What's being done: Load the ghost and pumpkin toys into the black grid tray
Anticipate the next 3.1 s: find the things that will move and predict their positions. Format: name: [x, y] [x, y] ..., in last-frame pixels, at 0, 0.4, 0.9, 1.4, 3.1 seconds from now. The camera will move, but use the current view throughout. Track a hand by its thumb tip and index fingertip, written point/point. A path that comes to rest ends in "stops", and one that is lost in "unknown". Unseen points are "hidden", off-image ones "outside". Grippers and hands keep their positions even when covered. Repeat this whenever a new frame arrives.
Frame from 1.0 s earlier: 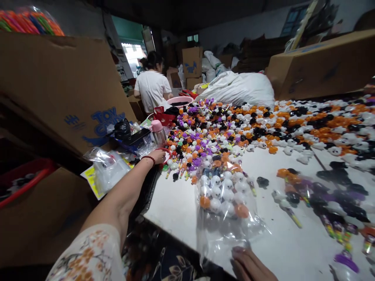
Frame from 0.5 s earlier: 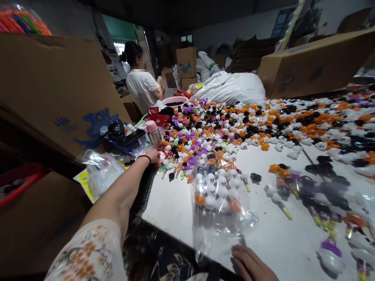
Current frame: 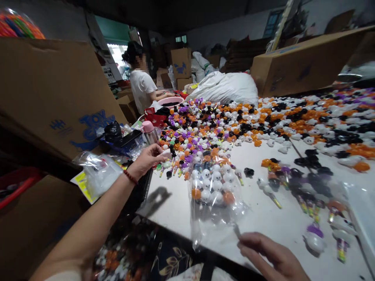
clear bag of ghost and pumpkin toys: [213, 195] [213, 193] [210, 187] [210, 180] outside
small white paper label: [165, 155] [226, 242] [214, 209] [211, 176] hidden
left hand: [169, 159]/[162, 155] [225, 263]/[219, 224] [203, 216]/[210, 213] [215, 232]/[224, 232] outside/[5, 280]
right hand: [244, 246]/[238, 233] [243, 244]/[238, 237] [226, 241]/[217, 212] [210, 194]/[214, 173] unknown

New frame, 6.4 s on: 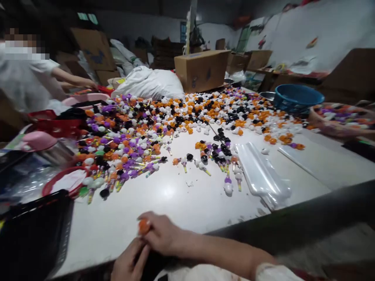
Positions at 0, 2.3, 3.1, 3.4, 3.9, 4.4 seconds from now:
orange toy stick with round end: [144, 226] hidden hidden [159, 179] [192, 183] [195, 195]
orange toy stick: hidden hidden hidden [157, 174] [179, 179] [183, 192]
white ghost head: hidden hidden hidden [161, 154] [166, 184] [173, 191]
left hand: [151, 242]/[153, 241] [139, 158]/[137, 157] [164, 160]/[162, 159] [162, 157]/[159, 155] [168, 191]/[162, 187] [174, 189]/[175, 191]
right hand: [142, 237]/[138, 223] [151, 140]/[152, 143] [156, 183]/[159, 170] [163, 182]/[162, 176] [184, 183]/[181, 178] [189, 195]/[182, 192]

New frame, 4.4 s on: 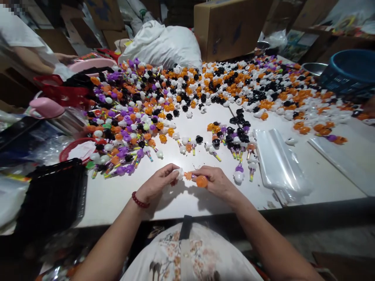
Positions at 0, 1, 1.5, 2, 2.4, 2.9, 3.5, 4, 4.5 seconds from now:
orange toy stick with round end: [201, 181] [221, 166] [216, 165] [212, 163] [208, 164] [207, 176] [223, 159] [204, 165] [222, 161]
orange toy stick: [189, 176] [212, 159] hidden hidden hidden hidden hidden hidden hidden
white ghost head: [179, 173] [209, 154] hidden hidden hidden hidden hidden hidden hidden
white ghost head: hidden hidden hidden [183, 143] [189, 160] [196, 170] [205, 158] hidden hidden
orange toy stick: [189, 147] [189, 147] [189, 147] [192, 149] [193, 169] [193, 177] [192, 175] [202, 156] [211, 158]
left hand: [180, 172]/[181, 173] [181, 153]/[184, 146] [185, 144]/[186, 146] [186, 144]/[186, 139] [187, 160]/[189, 156] [195, 163]/[192, 172] [195, 179]/[192, 177] [196, 147]/[200, 152] [203, 134]/[204, 129]
right hand: [195, 180]/[188, 176] [219, 163]/[214, 155] unknown

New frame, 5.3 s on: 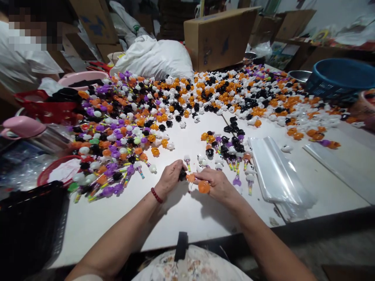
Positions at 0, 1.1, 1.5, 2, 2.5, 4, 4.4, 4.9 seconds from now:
orange toy stick with round end: [203, 187] [204, 182] [219, 170] [192, 170] [180, 177] hidden hidden hidden
orange toy stick: [190, 178] [194, 180] [205, 168] hidden hidden hidden hidden hidden
black toy head: [183, 176] [189, 178] [198, 161] [200, 168] stops
orange pumpkin head: hidden hidden hidden hidden hidden hidden [164, 165] [172, 173]
left hand: [183, 161]/[186, 171] [188, 160]/[187, 173] [181, 154]/[182, 157] [184, 163]/[179, 161] [168, 166]/[176, 173] [160, 150]/[159, 146] [163, 163]/[163, 161] [168, 166]/[171, 170]
right hand: [194, 181]/[190, 182] [196, 183]/[194, 181] [209, 171]/[207, 169] [193, 176]/[190, 175] [186, 180]/[181, 175] [177, 173]/[173, 163] [179, 173]/[177, 168] [180, 176]/[177, 172]

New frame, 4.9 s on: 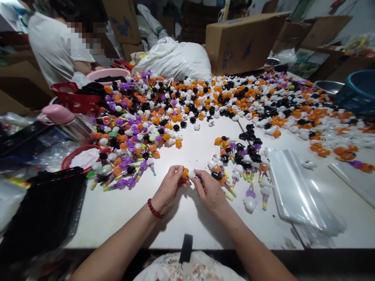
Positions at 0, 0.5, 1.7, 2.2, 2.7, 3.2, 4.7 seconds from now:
orange pumpkin head: [185, 173] [193, 175] [205, 174] stops
white toy stick: [192, 176] hidden [212, 178] hidden hidden hidden hidden
orange pumpkin head: hidden hidden [135, 187] [156, 203] hidden hidden [178, 204]
white toy stick: hidden hidden [155, 168] [166, 212] [164, 233] [162, 263] [180, 218]
left hand: [184, 166]/[185, 170] [189, 166]/[190, 175] [129, 184]/[135, 183] [151, 197]/[155, 198] unknown
right hand: [195, 178]/[192, 173] [197, 178]/[192, 174] [160, 175]/[155, 165] [171, 219]/[170, 211] unknown

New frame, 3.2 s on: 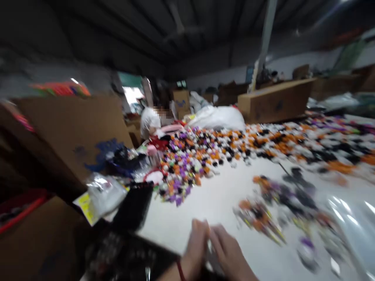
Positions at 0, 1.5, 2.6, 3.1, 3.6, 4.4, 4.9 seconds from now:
black grid tray: [135, 206] [138, 206] [214, 228] [223, 234] [223, 233] [225, 229] [222, 229]
orange pumpkin head: hidden [220, 221] [251, 213] [216, 202] [204, 205] [198, 205] [191, 211]
white toy stick: [210, 248] [222, 236] [250, 224] [216, 211] [202, 213] [198, 213] [191, 218]
left hand: [193, 203]/[199, 213] [143, 215]/[142, 214] [232, 257]/[232, 243] [218, 247]/[214, 229] [199, 233]/[200, 227] [193, 224]/[194, 223] [194, 224]/[192, 225]

